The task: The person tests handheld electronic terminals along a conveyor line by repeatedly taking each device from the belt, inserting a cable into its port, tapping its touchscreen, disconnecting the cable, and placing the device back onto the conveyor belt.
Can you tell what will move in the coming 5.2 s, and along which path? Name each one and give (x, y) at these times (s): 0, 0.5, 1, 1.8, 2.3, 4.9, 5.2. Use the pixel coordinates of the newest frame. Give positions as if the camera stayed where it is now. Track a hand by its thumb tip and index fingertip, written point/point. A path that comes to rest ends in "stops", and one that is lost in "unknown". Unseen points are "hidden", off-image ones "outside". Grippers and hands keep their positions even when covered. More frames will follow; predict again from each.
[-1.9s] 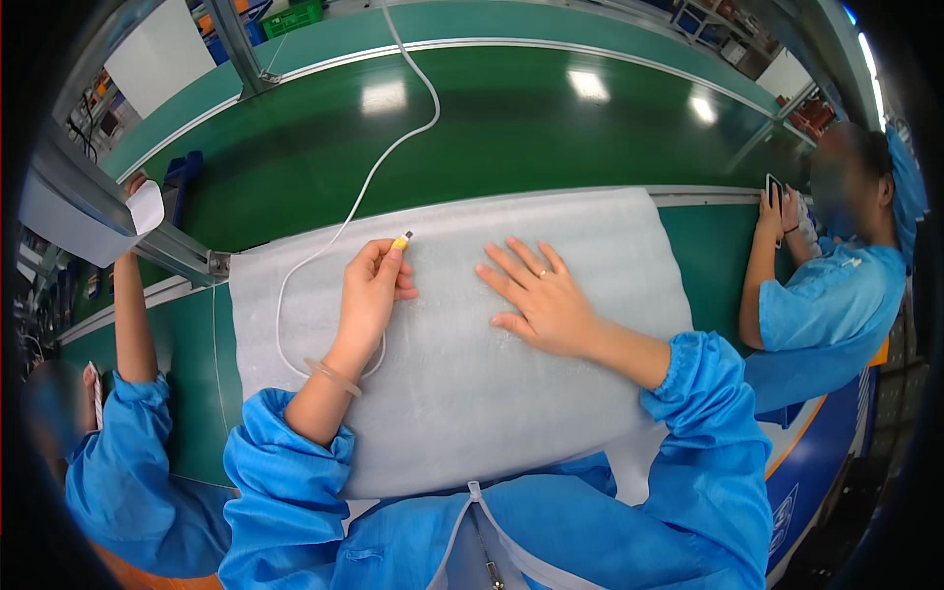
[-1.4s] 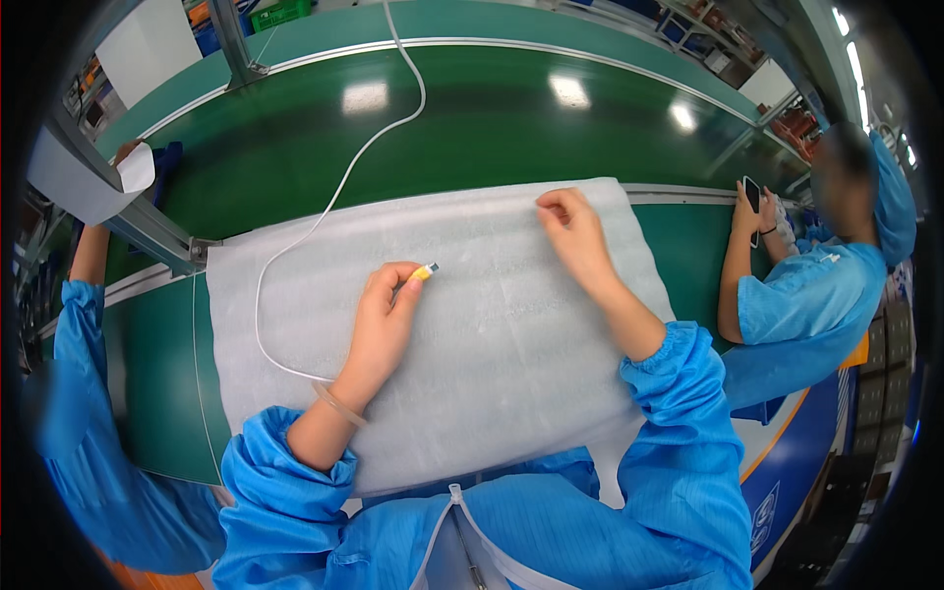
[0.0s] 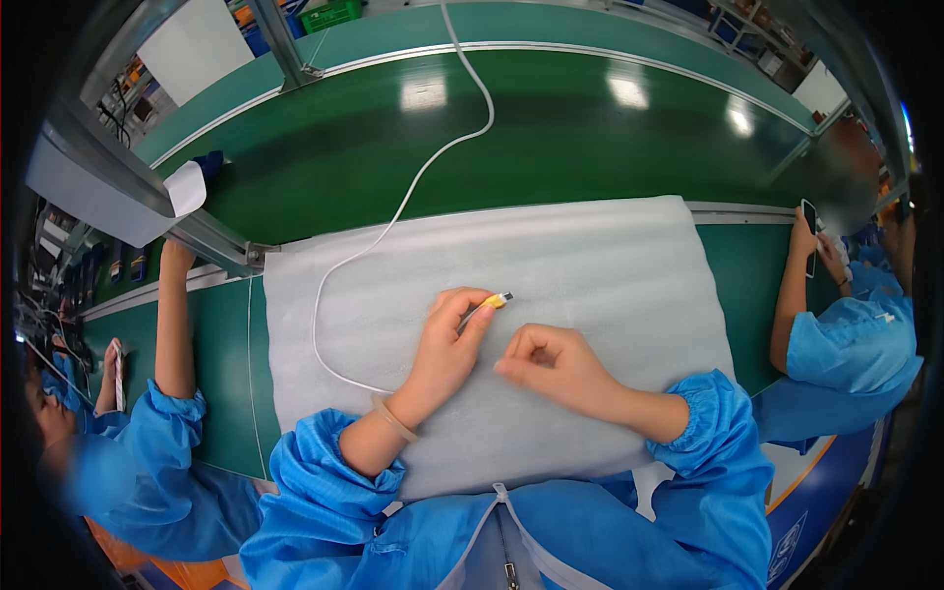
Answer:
white cable with yellow-taped plug: (496, 301) (498, 316) (502, 320) (509, 319) (528, 309) (502, 316) (498, 311)
left hand: (493, 311)/(495, 305) (495, 330)/(495, 314) (498, 329)/(498, 317) (499, 328)/(500, 319) (518, 319)/(518, 311) (511, 322)/(500, 315) (506, 318)/(498, 307)
right hand: (514, 353)/(517, 358) (521, 327)/(509, 307) (515, 324)/(511, 313) (812, 258)/(806, 184) (695, 345)/(677, 277) unknown

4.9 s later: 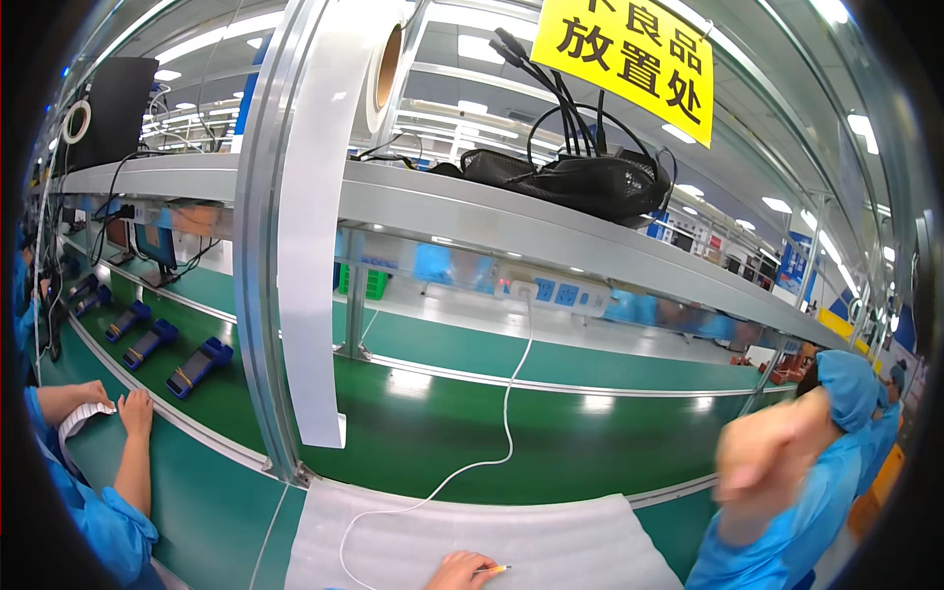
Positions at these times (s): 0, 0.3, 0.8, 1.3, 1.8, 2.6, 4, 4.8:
white cable with yellow-taped plug: (496, 569) (492, 566) (417, 511) (492, 570) (489, 571) (494, 574) (480, 562) (484, 555)
left hand: (504, 573)/(494, 569) (499, 570)/(491, 565) (488, 570)/(492, 566) (489, 580)/(493, 569) (491, 589)/(497, 578) (494, 579)/(500, 575) (498, 580)/(499, 571) (490, 583)/(500, 570)
right hand: (832, 433)/(814, 432) (528, 530)/(523, 521) (499, 549)/(488, 548) (502, 545)/(487, 549) (501, 546)/(487, 553) (497, 548)/(485, 553) (497, 548)/(486, 551) (501, 543)/(490, 546)

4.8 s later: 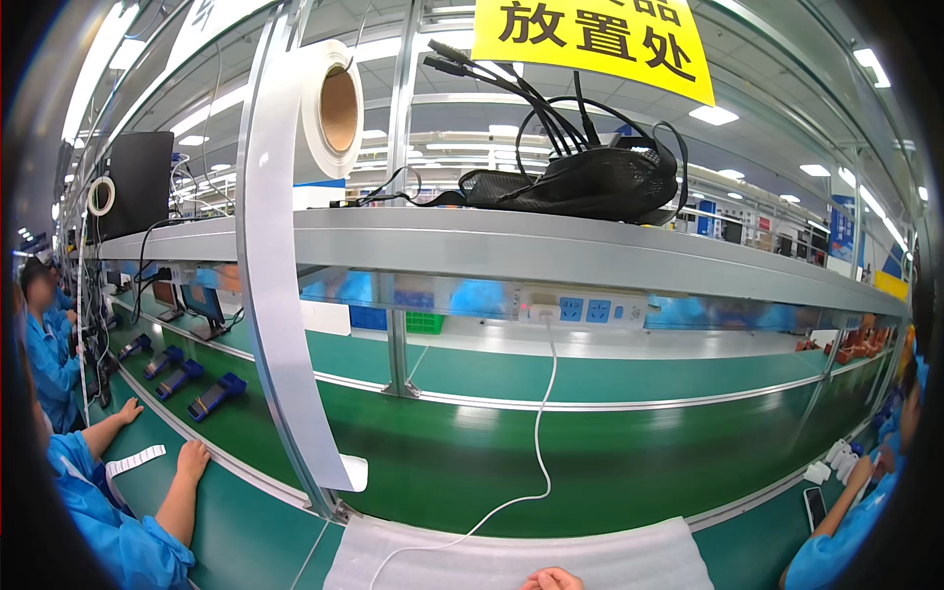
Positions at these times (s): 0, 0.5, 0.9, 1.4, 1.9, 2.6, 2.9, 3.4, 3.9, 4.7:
white cable with yellow-taped plug: (524, 587) outside outside outside outside outside outside outside outside outside
right hand: (541, 574)/(531, 578) (541, 576)/(530, 581) (538, 579)/(527, 584) (539, 578)/(528, 584) (541, 578)/(529, 582) (642, 589)/outside (668, 585)/outside (656, 558)/outside (641, 549)/(525, 581) (660, 540)/(553, 567)

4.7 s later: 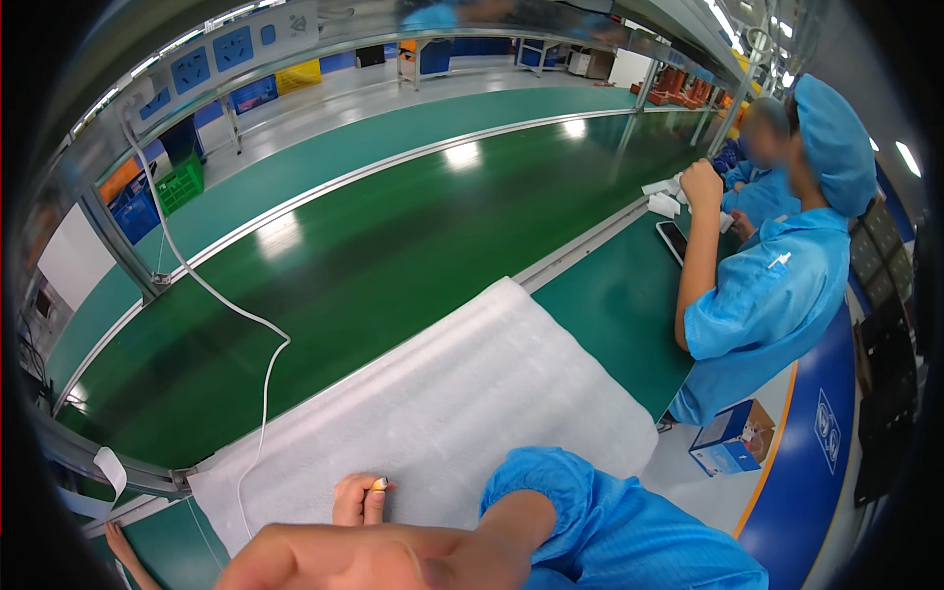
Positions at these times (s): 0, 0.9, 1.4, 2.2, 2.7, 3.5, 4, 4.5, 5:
white cable with yellow-taped plug: (379, 484) (394, 480) (397, 474) (367, 466) (342, 471) (350, 470) (356, 468) (360, 470) (346, 470)
left hand: (368, 495)/(370, 493) (396, 489)/(395, 482) (399, 484)/(398, 475) (374, 474)/(380, 471) (354, 479)/(362, 473) (361, 478)/(362, 468) (365, 478)/(368, 469) (367, 480)/(362, 469) (354, 478)/(357, 467)
right hand: (385, 506)/outside outside outside (360, 568)/(345, 565) (365, 489)/(348, 486) (366, 473)/(348, 458) (366, 471)/(354, 446) (367, 463)/(357, 449) (359, 474)/(349, 460)

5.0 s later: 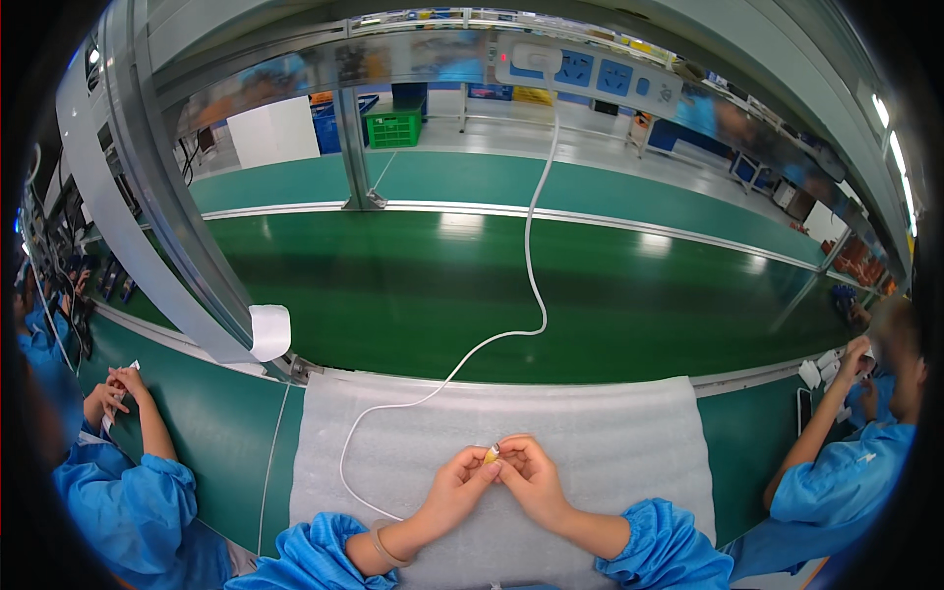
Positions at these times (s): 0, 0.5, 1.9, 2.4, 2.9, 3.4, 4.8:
right hand: (498, 464)/(499, 450) (491, 469)/(492, 457) (510, 473)/(505, 464) (523, 464)/(514, 456) (524, 460)/(516, 454) (498, 484)/(498, 468) (505, 466)/(510, 437)

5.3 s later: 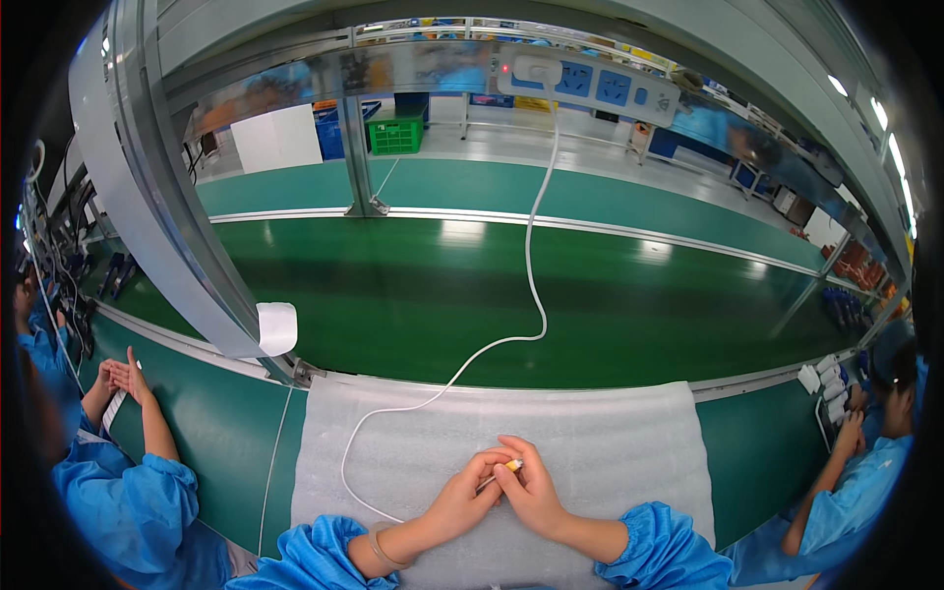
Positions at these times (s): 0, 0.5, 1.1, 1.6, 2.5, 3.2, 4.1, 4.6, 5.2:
left hand: (506, 480)/(511, 461) (498, 474)/(499, 458) (498, 473)/(503, 462) (499, 475)/(510, 467) (502, 475)/(510, 472) (499, 472)/(505, 483) (505, 472)/(510, 472) stops
right hand: (500, 469)/(500, 440) (490, 479)/(480, 451) (493, 476)/(503, 427) (495, 478)/(503, 427) (496, 477)/(504, 428) (496, 474)/(490, 437) stops

